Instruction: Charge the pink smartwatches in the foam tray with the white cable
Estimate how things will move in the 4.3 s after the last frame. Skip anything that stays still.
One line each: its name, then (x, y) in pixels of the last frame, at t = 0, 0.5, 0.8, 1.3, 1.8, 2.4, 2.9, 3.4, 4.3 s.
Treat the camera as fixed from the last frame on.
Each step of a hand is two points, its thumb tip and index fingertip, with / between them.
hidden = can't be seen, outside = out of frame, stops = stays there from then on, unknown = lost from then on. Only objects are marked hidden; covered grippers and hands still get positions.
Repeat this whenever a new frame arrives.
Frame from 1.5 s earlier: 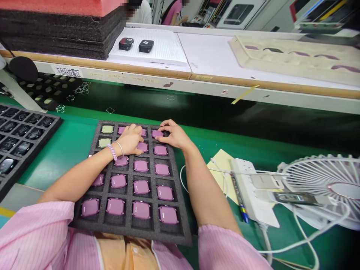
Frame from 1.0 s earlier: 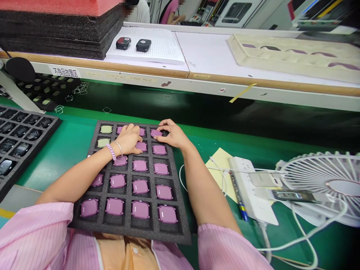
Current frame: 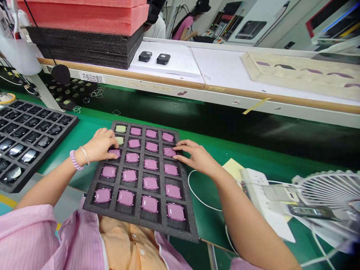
pink smartwatch: (114, 153) (115, 153) (115, 153) (114, 154) (113, 149) (115, 154) (114, 154) (107, 139) (117, 153)
pink smartwatch: (169, 151) (169, 151) (169, 151) (169, 151) (169, 151) (169, 152) (169, 151) (186, 142) (169, 151)
left hand: (118, 156)/(117, 149) (114, 159)/(113, 151) (114, 159)/(112, 152) (113, 159)/(112, 153) (116, 150)/(117, 148) (112, 155)/(112, 150) (115, 160)/(115, 152) (105, 138)/(110, 140) (123, 157)/(119, 152)
right hand: (174, 154)/(171, 150) (170, 154)/(167, 149) (169, 154)/(167, 149) (170, 155)/(168, 149) (170, 155)/(168, 150) (170, 155)/(169, 150) (169, 155)/(168, 150) (186, 143)/(182, 144) (170, 154)/(169, 150)

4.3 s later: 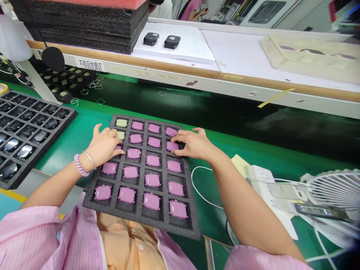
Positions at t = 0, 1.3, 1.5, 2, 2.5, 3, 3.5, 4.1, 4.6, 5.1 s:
pink smartwatch: (118, 149) (117, 132) stops
pink smartwatch: (173, 146) (172, 147) (172, 147) (169, 130) stops
pink smartwatch: (133, 153) (135, 152) (135, 137) (134, 154) (135, 155) (135, 155) (135, 154) (135, 155) (134, 134) (134, 134)
left hand: (124, 153)/(120, 147) (137, 159)/(135, 150) (136, 142)/(137, 142) (136, 160)/(132, 152) (136, 160)/(134, 151) (137, 160)/(134, 151) (137, 160)/(134, 151) (137, 160)/(134, 152) (130, 177)/(129, 168) (132, 180)/(131, 170)
right hand: (173, 150)/(172, 145) (174, 150)/(170, 145) (173, 151)/(170, 145) (176, 148)/(172, 142) (154, 164)/(152, 157) (154, 165)/(151, 158) (154, 165)/(151, 158) (153, 164)/(151, 158) (178, 167)/(174, 162) (174, 166)/(172, 159)

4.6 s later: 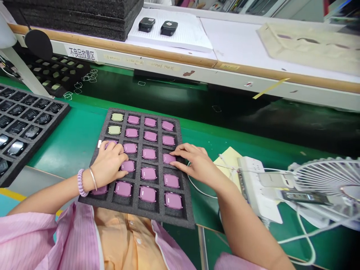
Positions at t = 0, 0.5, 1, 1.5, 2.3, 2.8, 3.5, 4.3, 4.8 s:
black foam tray of pink watches: (139, 164) (139, 164) (139, 161) (137, 141) stops
left hand: (126, 171)/(125, 162) (128, 174)/(127, 164) (129, 169)/(127, 159) (127, 149)/(127, 140) (128, 149)/(127, 140) (128, 149)/(127, 140) (141, 149)/(139, 142) (144, 153)/(143, 145) (144, 154)/(144, 146)
right hand: (173, 160)/(170, 155) (169, 159)/(167, 152) (167, 157)/(166, 151) (162, 140)/(162, 135) (162, 141)/(162, 135) (162, 141)/(163, 136) (166, 147)/(166, 142) (162, 155)/(163, 150) (161, 156)/(162, 151)

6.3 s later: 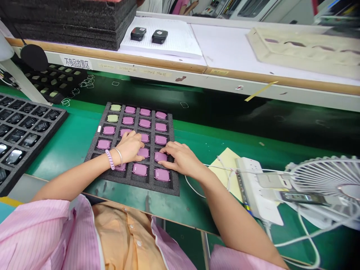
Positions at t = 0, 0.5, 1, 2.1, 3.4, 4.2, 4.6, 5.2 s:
pink smartwatch: (99, 164) (99, 164) (99, 164) (99, 164) (99, 163) (98, 163) (76, 142) (94, 160)
pink smartwatch: (120, 167) hidden hidden hidden (119, 165) (120, 168) (133, 152) (121, 165)
left hand: (142, 158)/(141, 150) (138, 180)/(138, 168) (140, 180)/(138, 169) (141, 181)/(139, 170) (99, 168)/(100, 158) (100, 167)/(101, 159) (78, 145)/(89, 145) (102, 165)/(100, 157)
right hand: (160, 161)/(160, 155) (161, 183)/(162, 173) (162, 182)/(159, 174) (161, 182)/(160, 174) (125, 173)/(125, 164) (121, 174)/(120, 165) (133, 156)/(131, 155) (116, 169)/(121, 162)

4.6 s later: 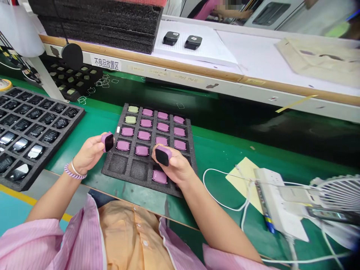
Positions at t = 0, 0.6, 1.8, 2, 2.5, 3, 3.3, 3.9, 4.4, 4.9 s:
pink smartwatch: (108, 142) (119, 161) (119, 163) (119, 163) (254, 260) stops
pink smartwatch: (163, 155) (143, 167) (138, 170) (138, 170) (137, 169) (141, 169) stops
pink smartwatch: (123, 146) (123, 146) (123, 146) (123, 146) (125, 146) (131, 142) (146, 150) (148, 151) (133, 155) (198, 226)
left hand: (107, 145)/(113, 144) (123, 166)/(120, 157) (117, 167)/(117, 160) (116, 169)/(117, 160) (123, 149)/(123, 144) (133, 152)/(130, 138) (147, 159)/(144, 145) (147, 159)/(147, 142) (134, 158)/(135, 146) (120, 133)/(122, 129)
right hand: (167, 160)/(156, 158) (139, 171)/(142, 164) (138, 173)/(139, 167) (138, 174)/(139, 167) (135, 169)/(137, 162) (147, 158)/(144, 150) (146, 167)/(150, 145) (156, 152)/(150, 150) (144, 162)/(137, 160) (124, 187)/(128, 176)

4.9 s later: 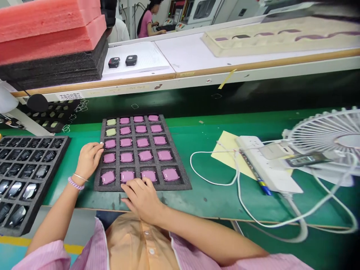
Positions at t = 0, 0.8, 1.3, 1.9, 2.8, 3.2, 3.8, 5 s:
black foam tray of pink watches: (137, 150) (146, 189) (162, 182) stops
pink smartwatch: (153, 118) (153, 118) (153, 118) (153, 118) (153, 118) (153, 118) (131, 140) (131, 141)
pink smartwatch: (156, 128) (156, 128) (156, 128) (156, 128) (156, 128) (156, 128) (156, 128) (145, 141)
white charging cable: (191, 162) (208, 166) (252, 132) (175, 183) (176, 176) (175, 157) (172, 151) (179, 133)
left hand: (103, 150)/(105, 146) (108, 172)/(104, 160) (129, 159)/(120, 149) (149, 186)/(152, 183) (139, 163)/(137, 166) (116, 148)/(121, 144) (127, 143)/(130, 144) (131, 133)/(131, 138)
right hand: (120, 199)/(121, 188) (234, 157)/(234, 155) (269, 142)/(267, 140) (160, 186)/(163, 187) (171, 179)/(153, 176) (210, 150)/(200, 157) (155, 152)/(154, 152) (151, 138)/(148, 141)

